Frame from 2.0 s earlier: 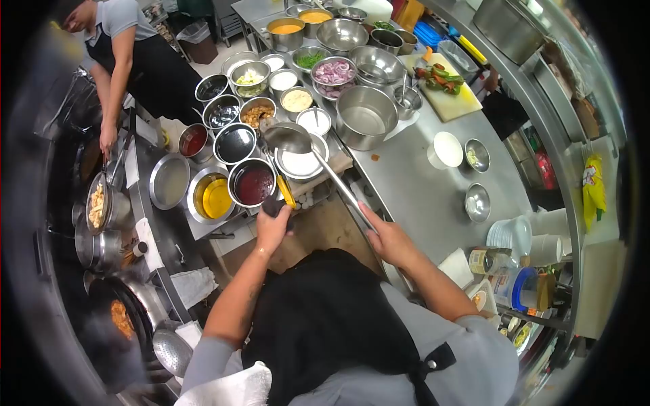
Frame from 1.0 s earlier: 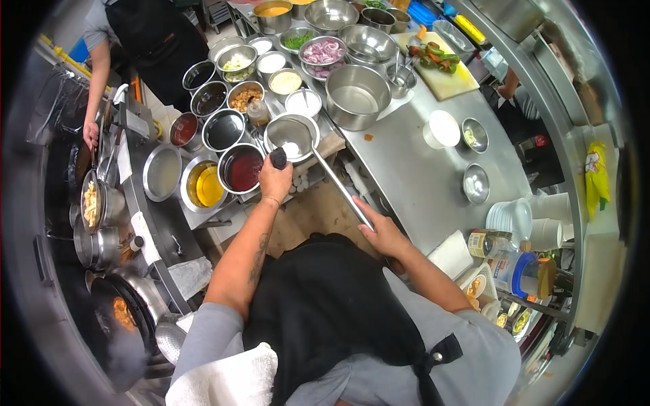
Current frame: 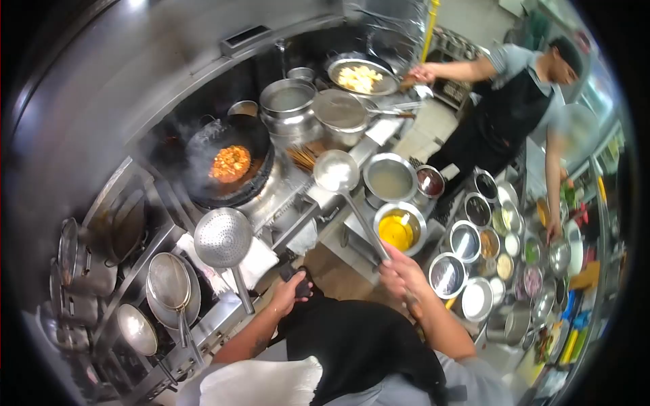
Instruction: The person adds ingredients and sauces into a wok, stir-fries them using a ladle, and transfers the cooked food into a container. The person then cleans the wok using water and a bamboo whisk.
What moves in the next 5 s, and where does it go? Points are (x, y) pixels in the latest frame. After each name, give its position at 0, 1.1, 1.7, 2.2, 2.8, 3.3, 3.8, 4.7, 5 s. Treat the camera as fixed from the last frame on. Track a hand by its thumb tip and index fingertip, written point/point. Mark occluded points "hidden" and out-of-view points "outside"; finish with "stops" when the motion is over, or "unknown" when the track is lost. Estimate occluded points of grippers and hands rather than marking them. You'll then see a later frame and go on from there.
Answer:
long steel ladle with wooden grip: (354, 208) (277, 122) (256, 164) (259, 163) (262, 166) (272, 172) (272, 172) hidden hidden
black wok: (229, 157) (217, 151) (217, 158) (221, 158) (219, 161) (213, 149) (240, 148) hidden hidden
dark folded cloth: (298, 281) (238, 187) (244, 199) (248, 204) (243, 219) (239, 188) hidden hidden (390, 372)
left hand: (304, 271)/(306, 274) (224, 175)/(239, 179) (238, 194)/(241, 194) (239, 197)/(243, 197) (240, 207)/(242, 205) (234, 181)/(236, 183) (256, 215)/(257, 208) (414, 361)/(410, 354) (409, 375)/(406, 371)
right hand: (387, 261)/(381, 239) (283, 131)/(279, 120) (291, 166)/(272, 154) (296, 166)/(276, 153) (298, 170)/(277, 155) (375, 238)/(381, 239) (373, 333)/(376, 335) outside outside

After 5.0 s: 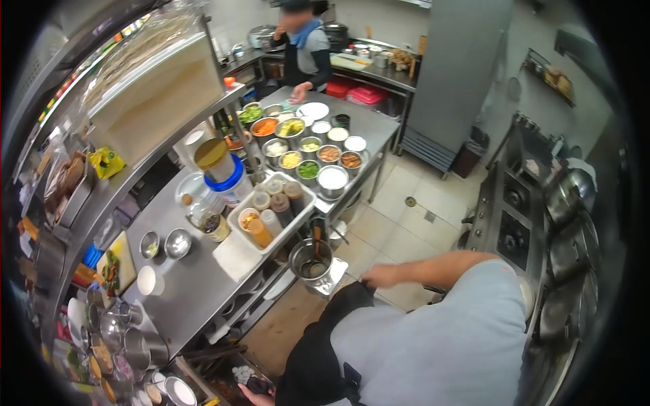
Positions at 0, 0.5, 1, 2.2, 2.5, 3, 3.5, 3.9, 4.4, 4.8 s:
dark folded cloth: (258, 385) (304, 329) (352, 260) (354, 136) (363, 143) (412, 187) (419, 202) (423, 212) (427, 225) (425, 205)
smartphone: hidden (416, 206) (430, 164) (393, 98) (376, 88) (358, 85) (355, 85) (357, 87) (361, 83) (352, 80)
left hand: (239, 384)/(243, 378) (274, 348)/(284, 345) (341, 250)/(351, 254) (347, 130)/(352, 133) (352, 138)/(354, 141) (402, 187)/(406, 188) (419, 207)/(423, 208) (412, 211)/(416, 213) (415, 221)/(420, 221) (414, 204)/(420, 206)
right hand: (369, 284)/(366, 281) (422, 217)/(413, 207) (437, 157)/(423, 160) (398, 91)/(387, 95) (378, 82)/(369, 88) (358, 79)/(353, 85) (356, 81)/(350, 85) (356, 83)/(352, 87) (360, 76)/(356, 83) (351, 73)/(348, 80)

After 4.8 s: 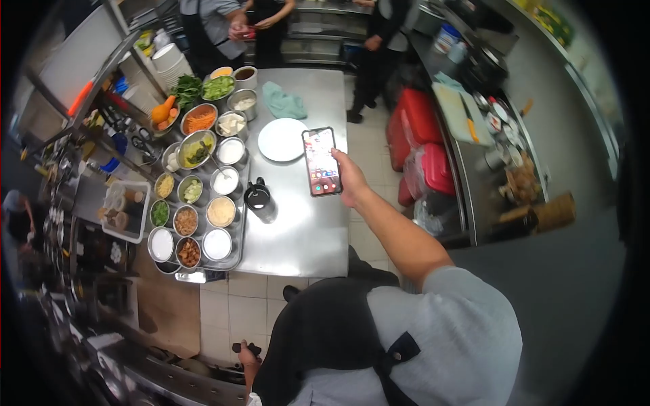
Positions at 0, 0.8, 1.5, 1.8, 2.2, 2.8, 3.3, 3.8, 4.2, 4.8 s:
long steel ladle with wooden grip: hidden hidden (83, 369) (83, 369) (83, 369) (88, 387) (71, 365) stops
black wok: hidden (102, 397) (102, 397) (102, 397) (102, 397) (101, 395) (95, 386) stops
dark folded cloth: (248, 349) (361, 378) (186, 401) (116, 388) (106, 379) (86, 379) (78, 373) (80, 374) stops
smartphone: (322, 161) (255, 64) hidden hidden hidden hidden hidden hidden hidden hidden
left hand: (241, 337)/(249, 342) (352, 374)/(352, 373) (178, 396)/(186, 396) (109, 385)/(116, 383) (105, 382)/(105, 376) (88, 387)/(87, 380) (79, 377)/(78, 375) (81, 378)/(81, 376) (83, 381)/(82, 379) (83, 373)/(84, 373)
right hand: (332, 146)/(319, 154) (257, 51)/(248, 58) (218, 72)/(220, 70) (76, 262)/(83, 264) (74, 355)/(66, 357) (80, 374)/(80, 378) (55, 343)/(58, 353) (57, 346)/(61, 356) (61, 349)/(62, 356) (65, 357)/(69, 360)

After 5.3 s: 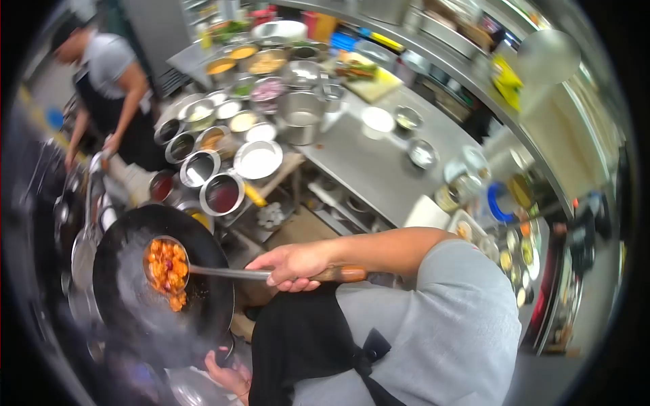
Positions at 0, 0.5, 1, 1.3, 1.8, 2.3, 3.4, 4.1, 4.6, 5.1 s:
long steel ladle with wooden grip: (223, 272) (418, 143) (405, 155) (417, 152) (393, 148) (406, 135) (153, 189) (86, 343) (93, 350) (81, 335)
black wok: (162, 286) (308, 161) (324, 149) (335, 128) (364, 102) (368, 91) (183, 255) (132, 383) stops
dark folded cloth: (221, 357) (311, 233) (322, 211) (333, 181) (348, 132) (351, 117) (218, 334) (151, 387) (174, 390) (208, 402)
left hand: (206, 340)/(215, 337) (311, 224)/(315, 228) (327, 202)/(329, 207) (338, 174)/(338, 178) (354, 129)/(353, 136) (361, 115)/(360, 122) (208, 325)/(214, 326) (144, 383)/(146, 383) (167, 394)/(169, 385) outside/(204, 401)
right hand: (272, 271)/(249, 260) (444, 177)/(434, 159) (415, 189)/(417, 168) (424, 189)/(429, 166) (425, 188)/(419, 164) (432, 175)/(426, 151) (257, 242)/(227, 212) (98, 340)/(87, 337) (98, 352)/(96, 349) (93, 331)/(83, 331)

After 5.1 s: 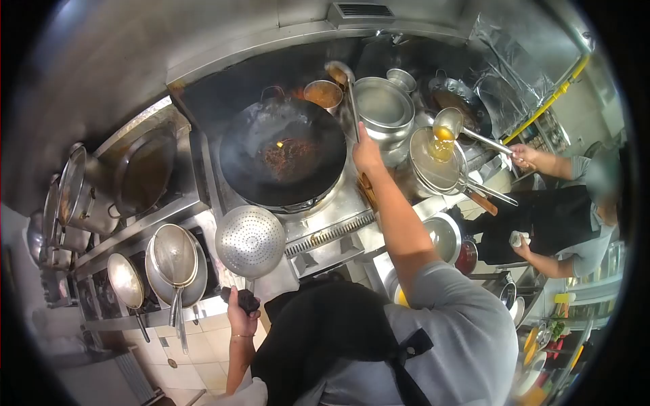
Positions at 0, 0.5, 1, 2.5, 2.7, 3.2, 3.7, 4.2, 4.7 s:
long steel ladle with wooden grip: (353, 107) (320, 160) (277, 231) outside outside outside outside (415, 254) (377, 128)
dark folded cloth: (244, 299) (251, 330) (240, 313) outside outside outside (345, 394) (276, 327) (200, 280)
left hand: (231, 285)/(246, 292) (234, 316)/(253, 321) (235, 299)/(247, 311) outside outside outside (357, 394)/(346, 395) (282, 318)/(285, 324) (195, 266)/(204, 272)
right hand: (359, 143)/(361, 121) (337, 190)/(335, 168) (312, 258)/(303, 240) outside outside outside outside (406, 309)/(422, 281) (381, 133)/(383, 137)

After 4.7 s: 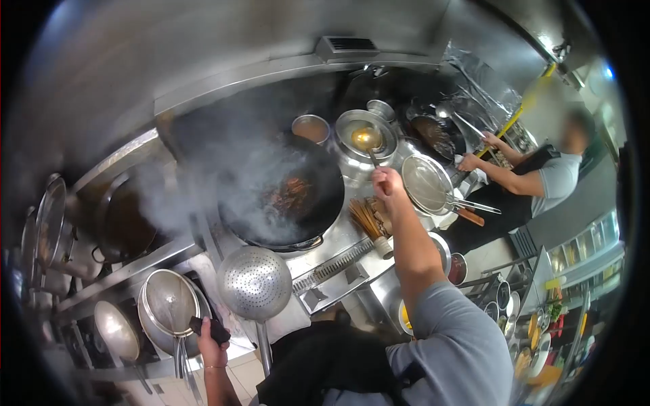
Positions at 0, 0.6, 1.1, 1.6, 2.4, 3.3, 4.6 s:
long steel ladle with wooden grip: (374, 160) (355, 199) (392, 150) (382, 152) (387, 151) (366, 188) (310, 223)
dark folded cloth: (213, 330) (261, 338) (252, 374) (255, 373) (259, 293) (272, 369) (224, 352)
perforated steel skimmer: (254, 283) (254, 283) (254, 283) (211, 252) (242, 189) (256, 284) (254, 290)
left hand: (206, 315)/(215, 320) (251, 327)/(259, 331) (245, 365)/(254, 358) (262, 367)/(262, 361) (272, 294)/(266, 288) (271, 364)/(272, 357) (229, 345)/(231, 343)
right hand: (378, 165)/(381, 168) (384, 218)/(373, 207) (392, 170)/(393, 160) (394, 166)/(396, 167) (382, 188)/(390, 167) (386, 212)/(377, 199) (322, 244)/(320, 229)

